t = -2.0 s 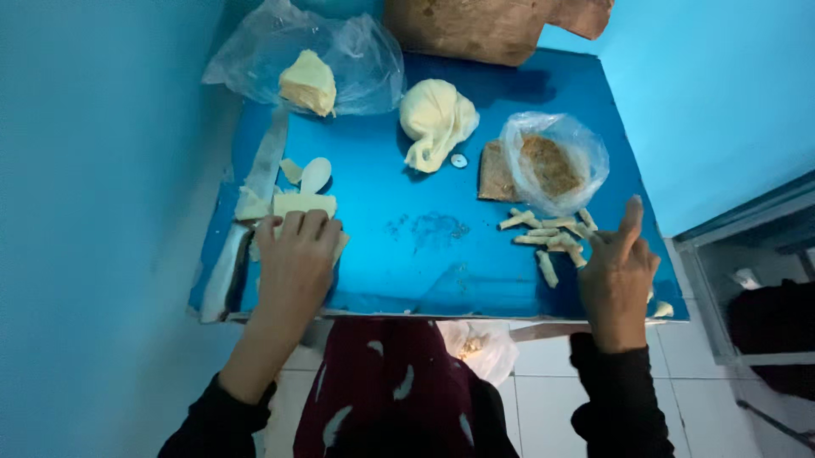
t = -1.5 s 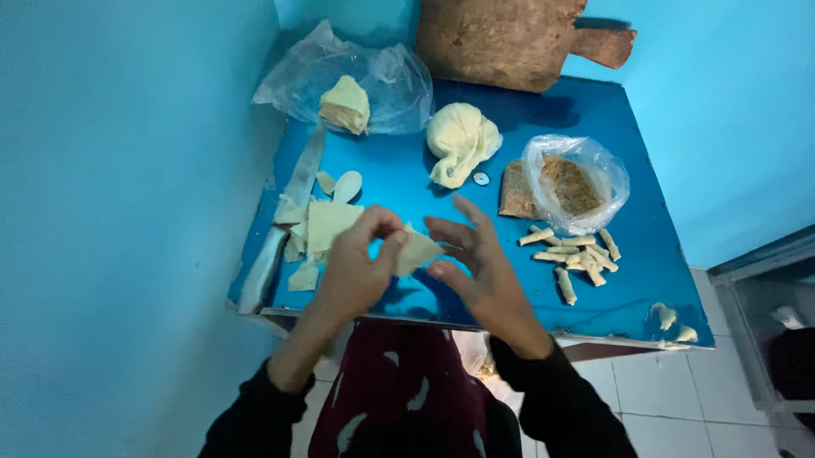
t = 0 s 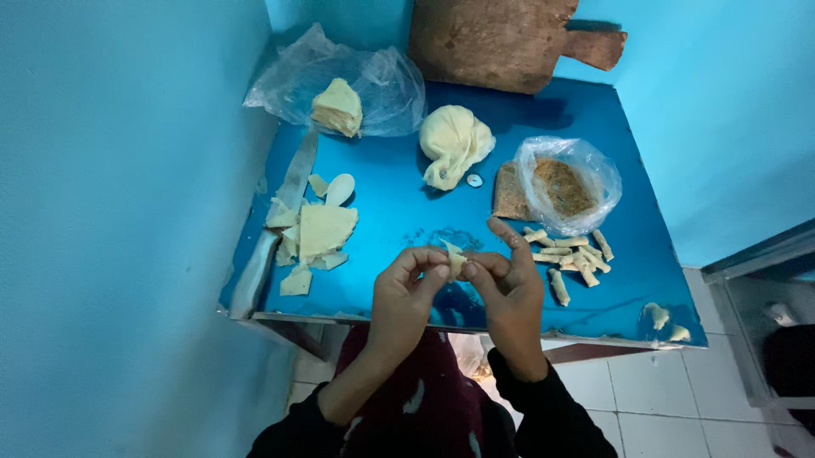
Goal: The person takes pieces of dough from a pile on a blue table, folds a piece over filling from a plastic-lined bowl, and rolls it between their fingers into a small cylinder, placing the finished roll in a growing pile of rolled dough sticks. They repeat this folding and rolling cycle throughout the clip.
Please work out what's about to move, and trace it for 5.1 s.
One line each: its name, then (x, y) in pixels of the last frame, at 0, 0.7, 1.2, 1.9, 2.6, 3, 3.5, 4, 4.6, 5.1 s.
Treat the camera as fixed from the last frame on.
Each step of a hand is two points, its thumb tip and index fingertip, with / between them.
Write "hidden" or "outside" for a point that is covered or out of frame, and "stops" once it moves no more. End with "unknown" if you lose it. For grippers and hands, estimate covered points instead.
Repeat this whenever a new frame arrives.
pale dough wrapper piece: (455, 260) (458, 256) (460, 261) (453, 252) (454, 266) (459, 257) (431, 259) (459, 247) (457, 277) (455, 277)
left hand: (447, 268)/(446, 261) (451, 271)/(449, 265) (451, 274)/(449, 269) (443, 261)/(435, 249) (439, 288)/(435, 256) (455, 245)/(456, 239) (429, 280)/(432, 277) (447, 235)/(445, 231) (422, 313)/(441, 290) (421, 317)/(439, 292)
right hand: (468, 264)/(493, 223) (463, 272)/(503, 225) (471, 270)/(505, 230) (456, 269)/(489, 224) (453, 276)/(472, 214) (472, 261)/(487, 201) (467, 298)/(484, 231) (473, 247)/(501, 210) (501, 277)/(461, 251) (478, 266)/(457, 238)

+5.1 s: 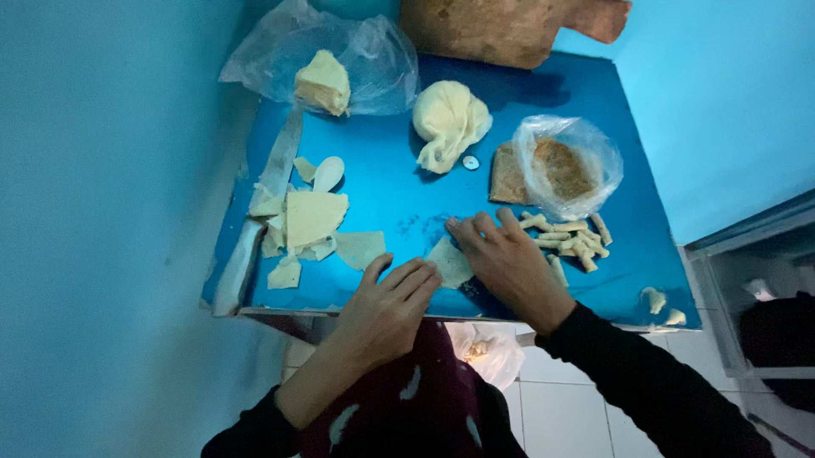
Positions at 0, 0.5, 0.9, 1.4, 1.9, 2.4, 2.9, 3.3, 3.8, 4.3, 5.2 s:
pale dough wrapper piece with small hole: (359, 248) (359, 248) (359, 248) (359, 248) (359, 248) (359, 248) (359, 248) (359, 248) (359, 248) (359, 248) (380, 238)
left hand: (415, 304)/(433, 279) (421, 303)/(433, 277) (418, 287)/(412, 267) (424, 275)/(411, 268) (429, 271)/(420, 269) (436, 291)/(444, 277) (421, 269)/(437, 260) (430, 275)/(430, 270) (426, 252)/(428, 250) (424, 265)/(427, 261) (371, 233)/(373, 233)
right hand: (472, 251)/(451, 222) (551, 178)/(556, 143) (567, 163)/(590, 125) (459, 276)/(441, 229) (485, 273)/(480, 220) (475, 280)/(466, 223) (458, 279)/(443, 225) (463, 275)/(449, 229) (462, 258)/(450, 208) (463, 263)/(456, 215) (591, 232)/(611, 191)

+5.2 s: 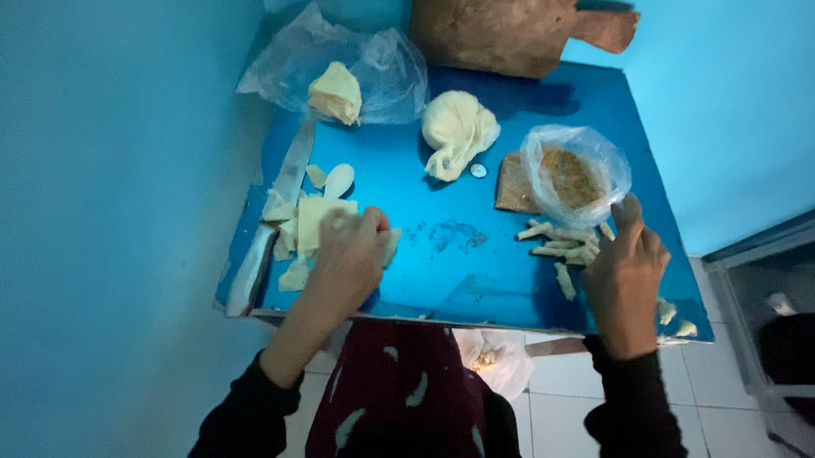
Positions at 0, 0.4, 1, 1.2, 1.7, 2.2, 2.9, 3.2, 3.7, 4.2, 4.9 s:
pale dough wrapper piece with small hole: (388, 244) (460, 254) (459, 272) (459, 272) (455, 277) (454, 278) (454, 278) (454, 278) (458, 276) (455, 271) (453, 265)
left hand: (380, 239)/(382, 239) (449, 252)/(444, 236) (439, 307)/(438, 291) (440, 315)/(439, 292) (437, 318)/(437, 295) (437, 315)/(437, 293) (435, 290)/(419, 282) (434, 290)/(420, 285) (440, 288)/(437, 283) (437, 290)/(449, 284) (430, 276)/(434, 275)
right hand: (600, 241)/(619, 200) (472, 254)/(492, 201) (693, 365)/(662, 328) (669, 334)/(641, 318) (477, 272)/(455, 247) (574, 193)/(578, 156) (467, 264)/(469, 222) (467, 288)/(457, 254) (484, 281)/(479, 237) (472, 302)/(457, 247) (467, 283)/(453, 242)

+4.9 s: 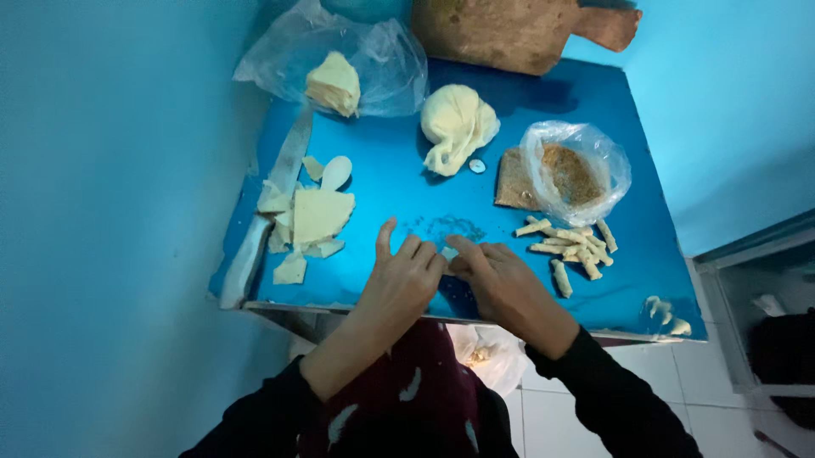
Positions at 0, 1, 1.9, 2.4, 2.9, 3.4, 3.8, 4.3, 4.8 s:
pale dough wrapper piece with small hole: (450, 261) (447, 271) (446, 252) (453, 260) (437, 270) (431, 270) (440, 271) (444, 262) (439, 265)
left hand: (426, 271)/(430, 270) (423, 278)/(430, 275) (443, 276)/(421, 221) (415, 258)/(410, 232) (427, 265)/(430, 255) (425, 271)/(422, 263) (420, 273)/(426, 267) (431, 282)/(427, 269) (431, 288)/(426, 270)
right hand: (464, 278)/(451, 237) (466, 277)/(454, 239) (484, 279)/(464, 228) (469, 268)/(478, 224) (453, 271)/(455, 226) (442, 275)/(442, 233) (450, 263)/(454, 225) (459, 248)/(457, 207) (458, 278)/(466, 230)

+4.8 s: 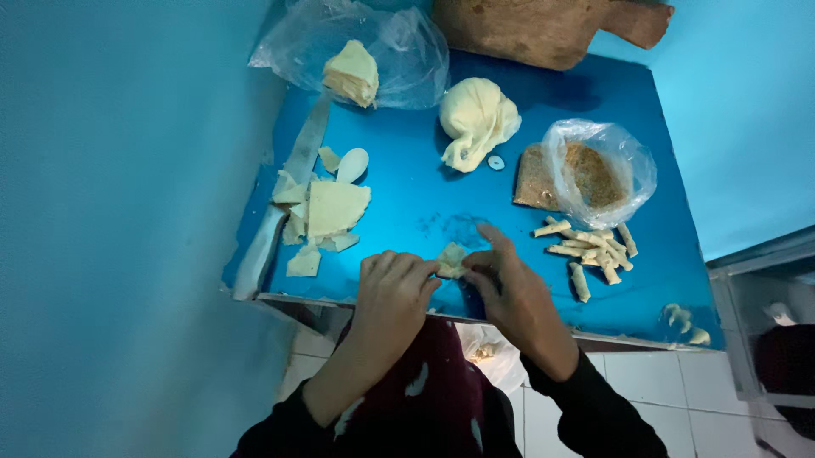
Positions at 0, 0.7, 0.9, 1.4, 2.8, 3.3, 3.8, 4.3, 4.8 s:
triangular pale dough wrapper: (337, 206) (337, 206) (337, 206) (337, 206) (337, 206) (337, 206) (331, 207) (344, 182) (484, 135)
left hand: (441, 285)/(437, 267) (431, 264)/(428, 266) (437, 265)/(439, 260) (433, 267)/(442, 264) (450, 283)/(436, 233) (324, 210)/(310, 181) (314, 198)/(306, 177) (341, 208)/(323, 176) (329, 204)/(315, 172)
right hand: (469, 276)/(480, 228) (467, 273)/(463, 212) (462, 273)/(455, 219) (458, 270)/(449, 219) (467, 273)/(458, 233) (555, 229)/(569, 219) (345, 231)/(340, 165) (351, 195)/(352, 154) (500, 147)/(494, 131)

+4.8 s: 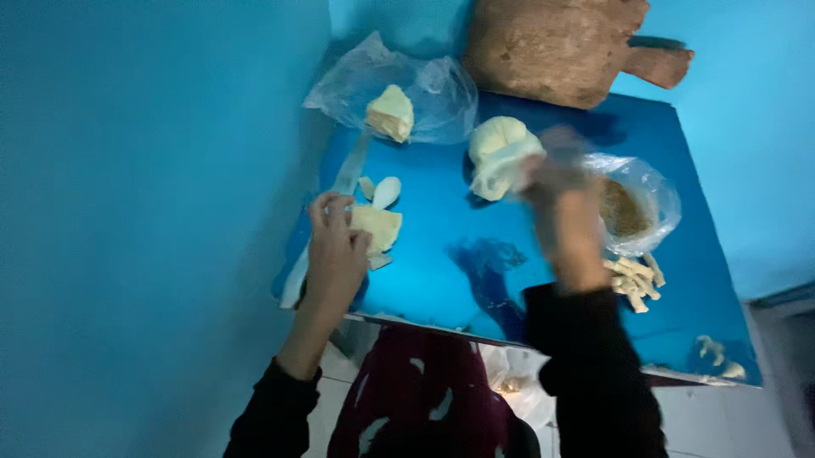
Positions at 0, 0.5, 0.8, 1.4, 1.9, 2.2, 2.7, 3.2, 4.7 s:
triangular pale dough wrapper: (509, 168) (497, 289) (495, 292) (491, 300) (488, 298) (488, 298) (488, 298) (488, 298) (483, 287)
left hand: (363, 229)/(352, 199) (471, 322)/(474, 295) (472, 333)/(472, 304) (469, 353)/(473, 315) (463, 351)/(471, 315) (464, 351)/(471, 315) (456, 312)/(444, 297) (459, 305)/(445, 302) (477, 316)/(472, 308)
right hand: (525, 179)/(519, 164) (521, 295)/(520, 245) (524, 296)/(505, 255) (505, 292)/(472, 267) (563, 269)/(542, 234) (598, 220)/(605, 187) (613, 203)/(647, 169) (507, 311)/(491, 271) (501, 309)/(489, 265)

